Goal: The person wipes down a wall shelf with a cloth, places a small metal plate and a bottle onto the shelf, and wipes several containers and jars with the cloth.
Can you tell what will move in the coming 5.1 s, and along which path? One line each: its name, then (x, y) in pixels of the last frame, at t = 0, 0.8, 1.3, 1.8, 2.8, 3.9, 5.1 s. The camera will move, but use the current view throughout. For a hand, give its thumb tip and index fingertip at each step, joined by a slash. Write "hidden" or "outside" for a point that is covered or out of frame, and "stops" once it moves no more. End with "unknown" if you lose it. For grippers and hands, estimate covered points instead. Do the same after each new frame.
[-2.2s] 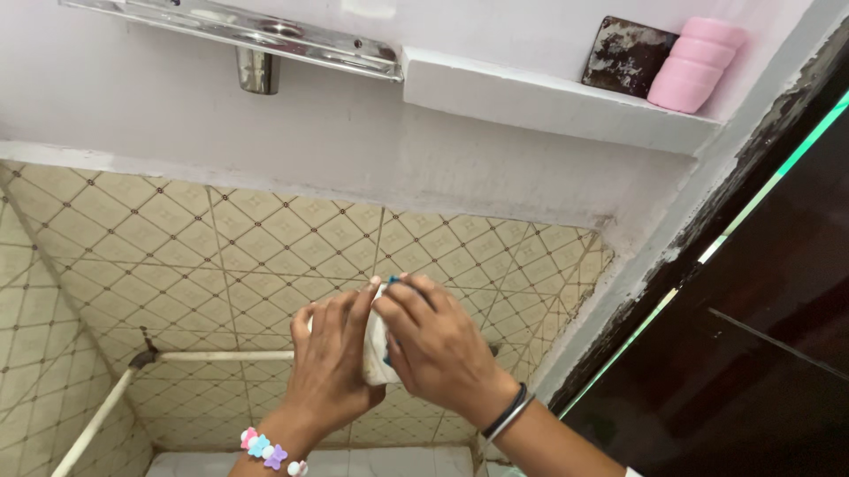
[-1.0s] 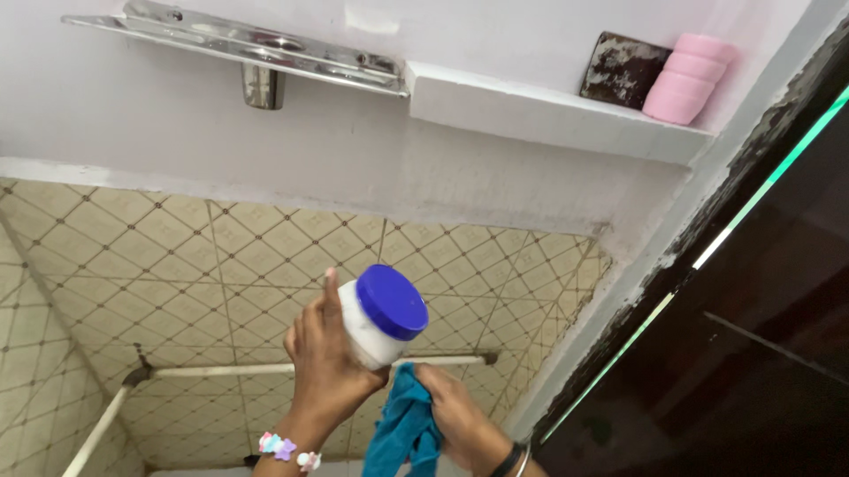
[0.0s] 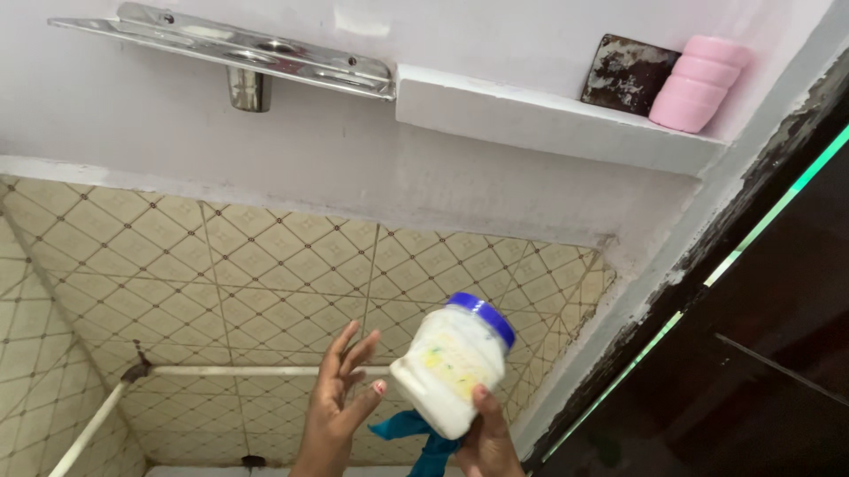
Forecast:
white plastic jar with blue lid: (454, 366) (487, 404) (488, 408) (476, 390) (447, 386) (456, 408) (439, 453)
teal cloth: (424, 440) (354, 404) (411, 420) (388, 441) (401, 358) (411, 384) (376, 409)
left hand: (380, 386)/(351, 328) (311, 345)/(318, 344) (416, 395)/(418, 382) (388, 470)/(392, 435) (411, 368)/(394, 328) (419, 393)/(421, 345) (404, 399)/(407, 389)
right hand: (477, 387)/(455, 362) (538, 425)/(487, 382) (543, 411)/(485, 361) (543, 410)/(479, 365) (445, 404)/(478, 366) (446, 409)/(495, 356) outside/(452, 394)

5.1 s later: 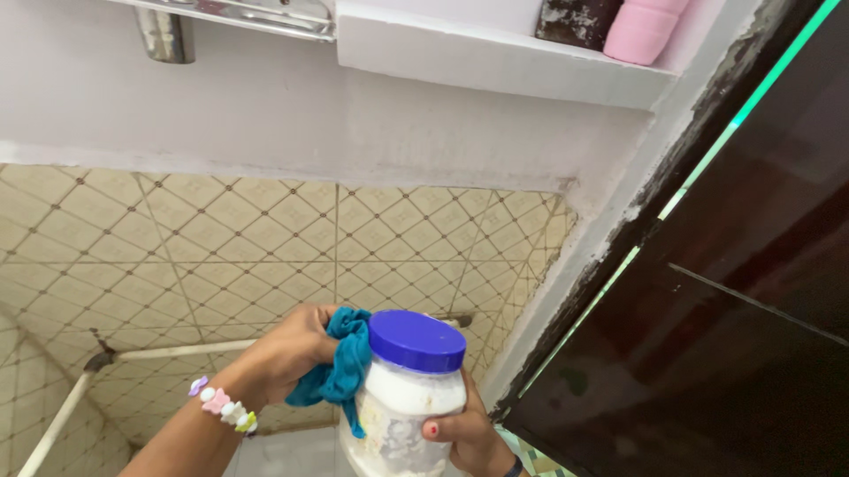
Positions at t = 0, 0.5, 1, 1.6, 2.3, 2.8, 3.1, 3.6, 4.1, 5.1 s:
white plastic jar with blue lid: (407, 401) (456, 363) (429, 365) (440, 343) (424, 352) (430, 362) (440, 339) (436, 361) (407, 357) (343, 333)
teal cloth: (340, 367) (325, 335) (372, 338) (407, 357) (375, 328) (372, 344) (389, 380) (359, 338) (358, 294) (433, 343)
left hand: (367, 354)/(370, 344) (279, 292)/(347, 288) (376, 335)/(385, 293) (433, 370)/(424, 333) (382, 315)/(373, 283) (377, 338)/(377, 292) (431, 406)/(430, 380) (354, 297)/(393, 305) (365, 290)/(398, 294) (348, 352)/(315, 279)
right hand: (426, 427)/(418, 344) (518, 375)/(462, 335) (440, 391)/(448, 315) (450, 375)/(450, 307) (436, 360)/(451, 285) (447, 368)/(465, 291) (483, 341)/(454, 297) (479, 375)/(461, 322) (468, 354)/(430, 326) (465, 324)/(489, 267)

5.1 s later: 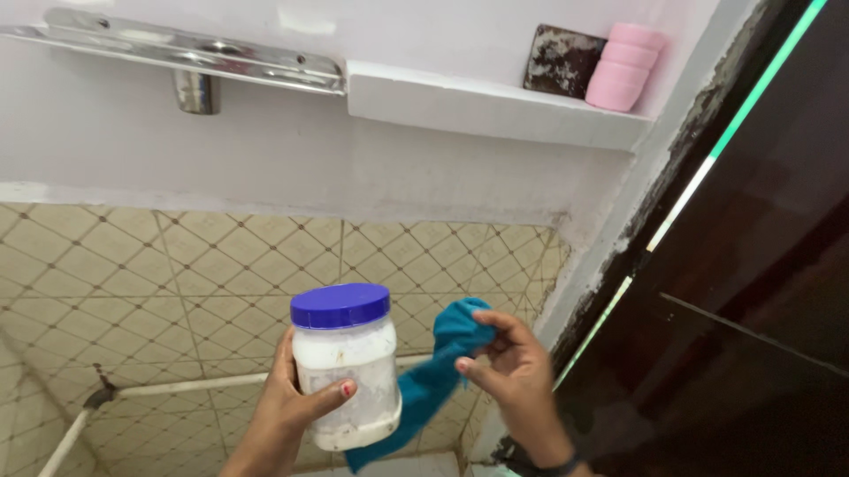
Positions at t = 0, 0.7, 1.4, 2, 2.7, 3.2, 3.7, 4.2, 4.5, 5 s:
white plastic jar with blue lid: (346, 367) (365, 388) (379, 379) (378, 377) (350, 374) (342, 374) (348, 369) (381, 363) (403, 398) (430, 370)
teal cloth: (431, 374) (431, 358) (408, 390) (417, 418) (358, 406) (392, 400) (397, 353) (436, 377) (475, 412) (465, 416)
left hand: (352, 384)/(319, 316) (376, 390)/(323, 334) (395, 401)/(328, 325) (398, 398)/(343, 327) (367, 370)/(310, 346) (325, 386)/(323, 337) (333, 381)/(339, 345) (365, 361)/(367, 315) (358, 383)/(393, 343) (402, 369)/(391, 348)
right hand: (461, 354)/(480, 300) (422, 367)/(441, 316) (426, 381)/(415, 355) (474, 387)/(464, 369) (360, 408)/(395, 327) (390, 372)/(388, 330) (394, 288)/(374, 306) (428, 370)/(442, 335) (467, 361)/(436, 353) (479, 384)/(444, 363)

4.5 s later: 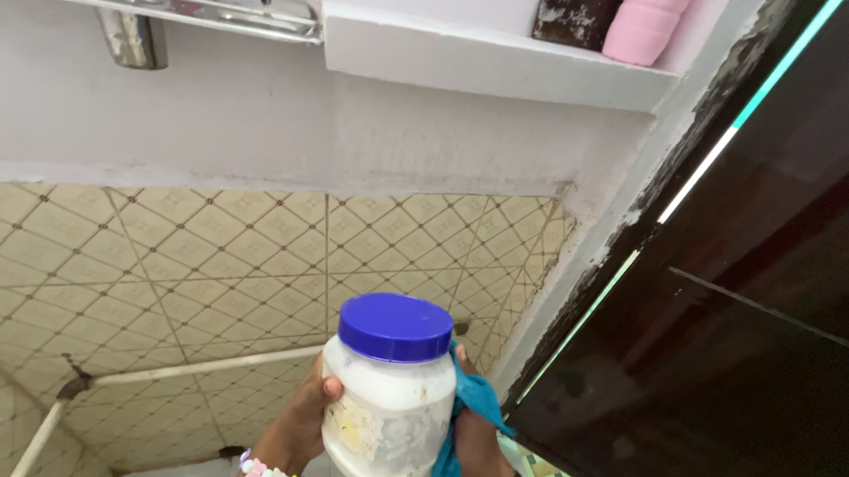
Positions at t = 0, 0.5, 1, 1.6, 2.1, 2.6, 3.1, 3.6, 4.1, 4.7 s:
white plastic jar with blue lid: (390, 391) (421, 358) (434, 327) (414, 351) (380, 362) (373, 367) (384, 396) (360, 400) (365, 404) (325, 383)
teal cloth: (470, 404) (458, 408) (454, 387) (458, 402) (409, 412) (423, 364) (435, 356) (414, 380) (403, 352) (469, 375)
left hand: (335, 382)/(380, 330) (386, 365)/(374, 343) outside/(413, 469) (431, 386)/(371, 268) (408, 392)/(352, 274) (389, 400)/(351, 281) (372, 444)/(379, 351) (342, 424)/(373, 381) outside/(377, 398) (317, 435)/(305, 377)
right hand: (462, 349)/(429, 338) (475, 374)/(437, 348) (484, 360)/(457, 330) (396, 431)/(468, 338) (389, 408)/(413, 362) (411, 386)/(430, 336) (419, 357)/(404, 342) (404, 369)/(397, 375) (394, 356)/(394, 343) (465, 349)/(449, 337)

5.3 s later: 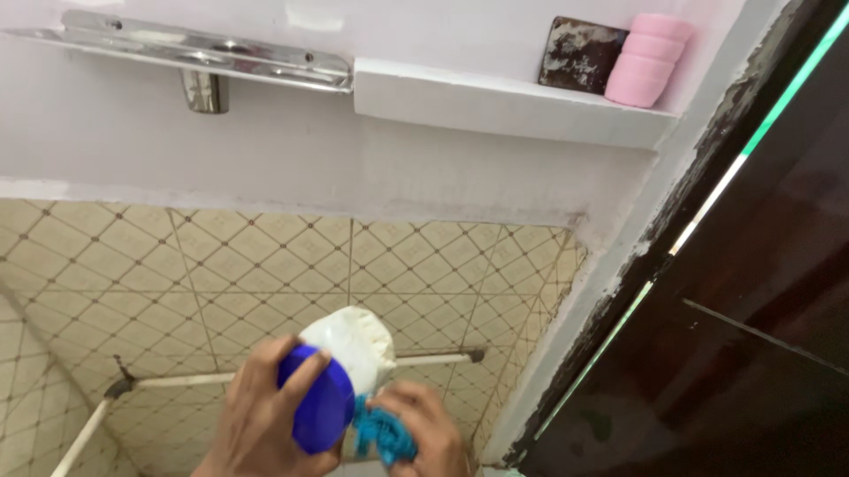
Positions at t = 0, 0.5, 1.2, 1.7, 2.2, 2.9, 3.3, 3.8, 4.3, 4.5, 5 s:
white plastic jar with blue lid: (334, 374) (337, 387) (351, 418) (367, 419) (389, 435) (384, 431) (378, 419) (357, 374) (303, 387) (269, 400) (248, 414)
teal cloth: (383, 431) (369, 418) (442, 431) (397, 455) (413, 400) (435, 437) (449, 432) (419, 392) (391, 383) (330, 382) (297, 412)
left hand: (330, 436)/(318, 354) (341, 445)/(321, 361) (355, 466)/(333, 381) (367, 458)/(339, 375) (387, 450)/(391, 390) (369, 465)/(385, 402) (369, 474)/(377, 382) (369, 375)/(268, 322) (297, 411)/(275, 351) (242, 412)/(273, 370) (198, 422)/(250, 384)
right hand: (395, 441)/(375, 401) (372, 423)/(374, 392) (460, 392)/(434, 401) (389, 472)/(406, 423) (404, 380)/(395, 359) (421, 408)/(421, 400) (435, 408)/(430, 406) (402, 368)/(394, 354) (382, 370)/(383, 354) (343, 404)/(330, 368) (313, 438)/(289, 413)

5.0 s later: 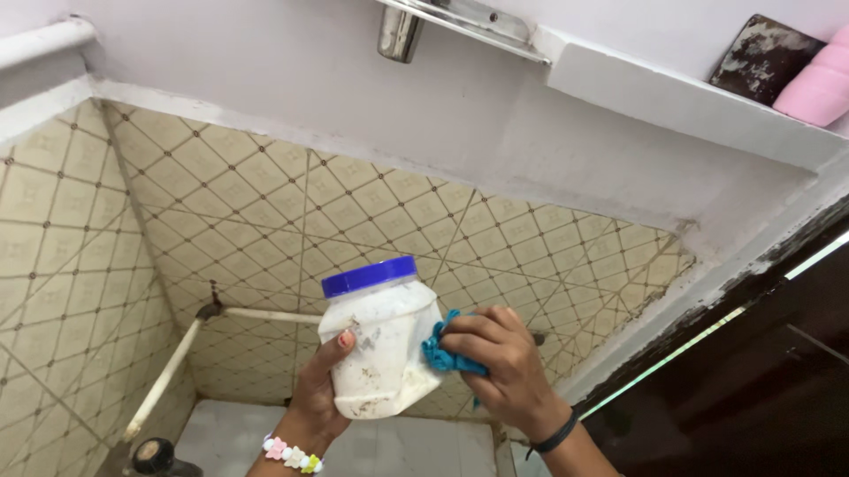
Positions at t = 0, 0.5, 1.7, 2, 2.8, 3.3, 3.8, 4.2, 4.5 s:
white plastic jar with blue lid: (381, 339) (369, 334) (391, 339) (431, 354) (464, 375) (449, 370) (400, 374) (395, 382) (394, 379)
teal cloth: (450, 348) (416, 371) (427, 354) (471, 364) (531, 399) (523, 371) (524, 411) (438, 389) (465, 373)
left hand: (347, 335)/(376, 313) (336, 322)/(370, 312) (369, 324)/(390, 311) (416, 342)/(422, 327) (453, 367)/(455, 354) (424, 360)/(441, 347) (354, 357)/(390, 348) (357, 360)/(401, 357) (351, 357)/(393, 351)
right hand: (461, 374)/(445, 348) (419, 397)/(402, 372) (429, 374)/(420, 349) (473, 381)/(471, 359) (522, 403)/(526, 403) (514, 366)/(517, 346) (502, 404)/(489, 393) (426, 434)/(414, 428) (468, 373)/(459, 359)

